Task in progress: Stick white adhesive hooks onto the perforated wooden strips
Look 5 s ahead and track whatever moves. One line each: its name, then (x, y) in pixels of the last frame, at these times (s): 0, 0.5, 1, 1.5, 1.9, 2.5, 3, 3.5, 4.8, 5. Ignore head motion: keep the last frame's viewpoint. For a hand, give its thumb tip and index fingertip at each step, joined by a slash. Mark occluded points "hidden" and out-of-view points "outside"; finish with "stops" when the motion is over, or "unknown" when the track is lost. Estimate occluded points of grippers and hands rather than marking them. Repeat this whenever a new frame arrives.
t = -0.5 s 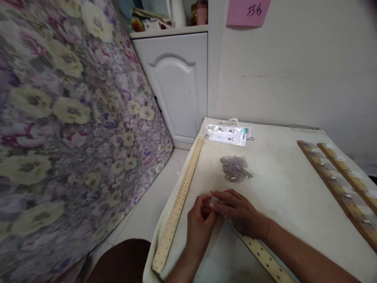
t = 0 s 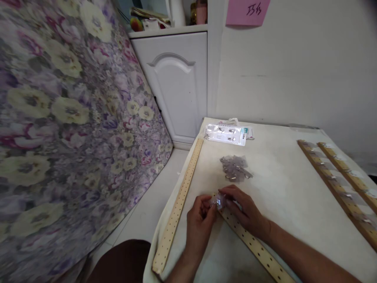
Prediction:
perforated light wooden strip: (254, 247) (254, 247) (254, 247) (254, 247) (254, 247) (254, 247) (254, 247) (254, 247) (248, 262) (245, 260)
clear adhesive hook: (219, 202) (219, 203) (216, 200) (216, 200) (216, 199) (216, 198) (216, 198) (217, 198) (211, 187) (211, 187)
left hand: (216, 205)/(213, 200) (218, 211)/(212, 199) (215, 209)/(214, 200) (214, 209)/(214, 201) (214, 208)/(214, 201) (211, 209)/(214, 201) (211, 207)/(217, 201) (210, 208)/(215, 202) (208, 216)/(210, 205) (210, 217)/(212, 206)
right hand: (231, 202)/(221, 192) (226, 199)/(220, 192) (223, 198)/(219, 190) (224, 197)/(218, 190) (222, 198)/(218, 190) (220, 199)/(218, 190) (220, 200)/(218, 191) (222, 197)/(219, 186) (253, 278)/(255, 270) (248, 272)/(253, 267)

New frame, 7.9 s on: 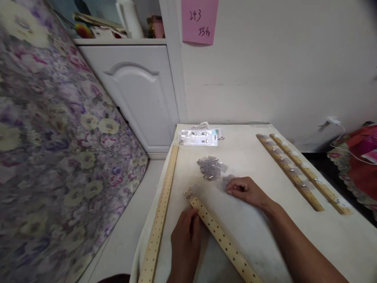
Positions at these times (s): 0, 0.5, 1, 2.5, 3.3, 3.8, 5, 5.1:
clear adhesive hook: (227, 185) (207, 219) (207, 210) (203, 210) stops
left hand: (199, 218)/(201, 212) (207, 224)/(209, 217) (199, 218)/(199, 216) (198, 222)/(196, 209) (199, 219)/(198, 211) (199, 219)/(199, 212) (195, 226)/(200, 211) (196, 226)/(199, 211)
right hand: (228, 192)/(227, 194) (209, 220)/(207, 223) (212, 202)/(209, 197) (208, 205)/(205, 201) stops

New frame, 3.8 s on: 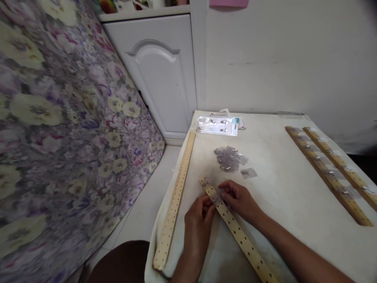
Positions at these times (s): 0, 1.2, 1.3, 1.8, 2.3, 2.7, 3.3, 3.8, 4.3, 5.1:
clear adhesive hook: (249, 173) (249, 173) (249, 173) (249, 173) (249, 173) (249, 173) (250, 174) (249, 175) (237, 217) (232, 215)
left hand: (213, 206)/(213, 199) (210, 212)/(214, 199) (210, 212)/(214, 199) (209, 211)/(214, 200) (208, 210)/(215, 201) (207, 210)/(214, 201) (208, 210)/(209, 199) (210, 211)/(210, 201) (219, 230)/(224, 224) (223, 226)/(227, 224)
right hand: (223, 195)/(220, 190) (224, 195)/(221, 190) (224, 195)/(221, 190) (223, 195)/(220, 190) (220, 196)/(220, 190) (221, 196)/(219, 187) (257, 176)/(255, 171) (255, 175)/(256, 173) (242, 207)/(238, 202) (237, 208)/(232, 205)

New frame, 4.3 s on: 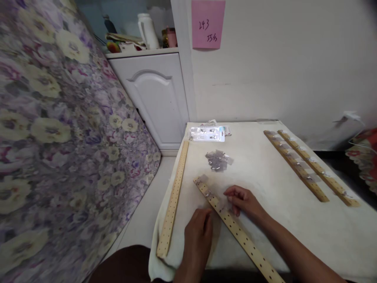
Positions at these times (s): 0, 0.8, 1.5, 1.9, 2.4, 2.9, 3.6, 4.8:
right hand: (228, 196)/(226, 194) (225, 199)/(222, 197) (227, 199)/(223, 197) (227, 200)/(223, 198) (227, 200)/(223, 198) (224, 203)/(223, 199) stops

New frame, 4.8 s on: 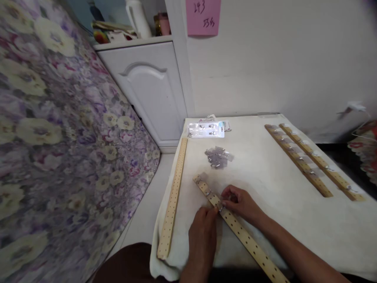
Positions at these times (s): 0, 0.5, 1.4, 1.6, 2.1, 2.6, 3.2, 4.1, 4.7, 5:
perforated light wooden strip: (239, 230) (239, 230) (231, 220) (224, 209) (220, 206) stops
clear adhesive hook: (221, 206) (207, 181) stops
clear adhesive hook: hidden hidden hidden hidden hidden (221, 161) (223, 170) (217, 196) stops
left hand: (213, 217)/(219, 208) (211, 215)/(214, 206) (204, 216)/(205, 205) (204, 216)/(205, 206) (204, 213)/(207, 206) (207, 208)/(210, 204) (209, 208)/(213, 204) (211, 209)/(214, 199) stops
right hand: (224, 202)/(223, 198) (247, 213)/(246, 209) (241, 240)/(242, 233) (230, 222)/(232, 218) (226, 206)/(229, 204) (224, 164)/(224, 161) (230, 169)/(232, 172) (221, 192)/(221, 191) stops

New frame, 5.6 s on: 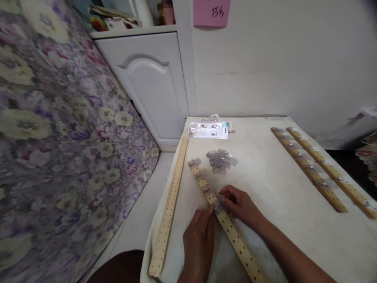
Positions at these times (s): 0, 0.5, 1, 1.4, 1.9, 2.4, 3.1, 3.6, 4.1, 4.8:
clear adhesive hook: hidden hidden hidden (232, 161) (232, 161) (235, 160) (227, 235) (224, 245) (229, 235) (231, 230)
left hand: (210, 218)/(216, 207) (211, 219)/(216, 208) (213, 216)/(216, 208) (212, 216)/(216, 208) (211, 215)/(209, 207) (210, 215)/(210, 209) (208, 227)/(218, 224) (226, 251)/(220, 228) (227, 246)/(222, 228) (228, 241)/(225, 225)
right hand: (223, 200)/(221, 198) (221, 201)/(222, 199) (221, 201)/(222, 198) (222, 199)/(221, 197) (241, 172)/(239, 171) (240, 163)/(242, 167) (247, 243)/(238, 249) (248, 247)/(242, 257) (235, 234)/(236, 222) (236, 226)/(238, 225)

